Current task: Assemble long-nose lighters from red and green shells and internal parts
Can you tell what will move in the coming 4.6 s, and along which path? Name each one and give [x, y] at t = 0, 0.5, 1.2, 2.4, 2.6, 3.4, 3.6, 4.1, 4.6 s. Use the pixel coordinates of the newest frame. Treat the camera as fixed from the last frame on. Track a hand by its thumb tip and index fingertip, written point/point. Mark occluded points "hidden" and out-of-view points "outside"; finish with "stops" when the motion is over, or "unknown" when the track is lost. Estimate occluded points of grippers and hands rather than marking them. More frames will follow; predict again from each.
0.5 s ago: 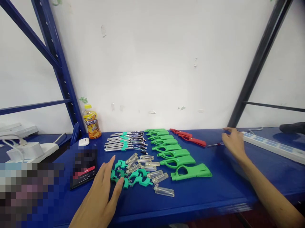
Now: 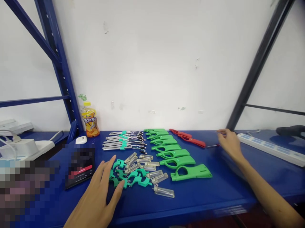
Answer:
left hand: [120, 181]/[114, 157] [123, 183]/[119, 157] [120, 182]/[119, 157] [117, 182]/[119, 159] [119, 182]/[119, 159] [125, 185]/[122, 159] stops
right hand: [214, 132]/[217, 129] [207, 134]/[209, 129] [197, 138]/[196, 136] unknown

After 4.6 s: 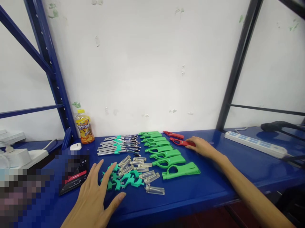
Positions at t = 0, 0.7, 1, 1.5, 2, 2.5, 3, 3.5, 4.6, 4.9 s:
red lighter shell half (base): [183, 144] [182, 144] [181, 145] [183, 145] [185, 144] [187, 140] [154, 203] [140, 199] stops
red lighter shell half (cover): [183, 142] [182, 143] [181, 143] [183, 143] [185, 142] [188, 137] [154, 200] [141, 195] [195, 156] [195, 156]
metal nozzle tube with teal collar and wires: [117, 153] [117, 153] [118, 153] [119, 153] [118, 149] [112, 148] [92, 175] [94, 179] [108, 199] [109, 199]
left hand: [118, 189]/[114, 164] [115, 161]/[123, 160] [121, 152]/[121, 147] [121, 154]/[121, 149] [125, 150]/[125, 145] [114, 147]/[118, 145] [85, 175]/[91, 167] [97, 179]/[98, 169] [112, 199]/[121, 194] [112, 198]/[121, 193]
right hand: [186, 146]/[185, 142] [185, 147]/[184, 143] [185, 146]/[183, 143] [184, 146]/[185, 143] [186, 145]/[187, 143] [197, 146]/[193, 141] [164, 210]/[158, 192] [150, 199]/[145, 184] [180, 178]/[177, 174] [156, 200]/[152, 198]

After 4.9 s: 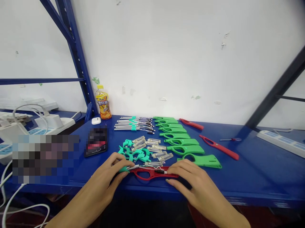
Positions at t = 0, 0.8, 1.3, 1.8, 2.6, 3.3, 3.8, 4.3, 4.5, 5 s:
left hand: [128, 169]/[136, 167] [124, 173]/[133, 171] [122, 172]/[136, 170] [122, 171]/[135, 171] [121, 172]/[135, 172] [120, 173]/[137, 171] [127, 156]/[129, 156] [129, 151]/[130, 156] stops
right hand: [169, 181]/[166, 177] [173, 180]/[172, 182] [173, 180]/[171, 181] [173, 180]/[171, 181] [163, 178]/[159, 176] [162, 177]/[162, 179] [164, 174]/[165, 178] [165, 173]/[164, 176] [167, 171]/[165, 175] [167, 170]/[165, 174]

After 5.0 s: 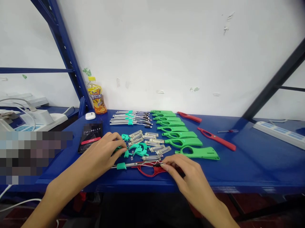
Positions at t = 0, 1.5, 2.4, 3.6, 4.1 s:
teal plastic trigger: [126, 153] [151, 165] [153, 168] [155, 164] [155, 163]
left hand: [126, 147]/[126, 152] [145, 162]/[149, 165] [145, 165]/[150, 169] [146, 160]/[149, 161] [144, 161]/[147, 164]
right hand: [165, 163]/[163, 167] [164, 165]/[162, 167] [165, 167]/[163, 171] [154, 169]/[151, 162] [155, 168]/[152, 162]

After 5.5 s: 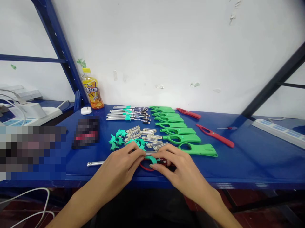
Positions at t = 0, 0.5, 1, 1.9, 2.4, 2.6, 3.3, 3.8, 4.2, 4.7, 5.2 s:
left hand: [141, 155]/[145, 159] [142, 158]/[147, 161] [146, 164]/[148, 160] [147, 167]/[155, 163] [152, 165]/[155, 160] [152, 166]/[155, 163] [142, 166]/[154, 162] [149, 165]/[155, 159] [149, 163]/[149, 157] [151, 163]/[151, 158] [148, 164]/[151, 161]
right hand: [152, 165]/[149, 159] [162, 157]/[157, 152] [163, 161]/[162, 163] [160, 165]/[163, 168] [163, 164]/[163, 169] [162, 164]/[162, 168] [163, 167]/[160, 169] [162, 165]/[158, 167] [163, 163]/[159, 164] [164, 162]/[159, 163] [164, 164]/[160, 165]

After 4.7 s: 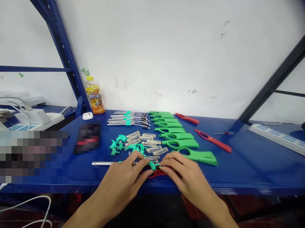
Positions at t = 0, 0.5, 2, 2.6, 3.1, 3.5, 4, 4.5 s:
left hand: [150, 168]/[151, 163] [147, 168]/[151, 166] [151, 169]/[154, 169] [152, 168]/[154, 169] [152, 169]/[154, 169] [151, 167]/[153, 164] [154, 171]/[154, 166] [153, 170]/[155, 167]
right hand: [163, 167]/[159, 168] [163, 169]/[159, 170] [163, 170]/[163, 176] [162, 170]/[163, 176] [161, 171]/[162, 174] [162, 170]/[162, 172] [163, 172]/[164, 174] [161, 173]/[160, 170]

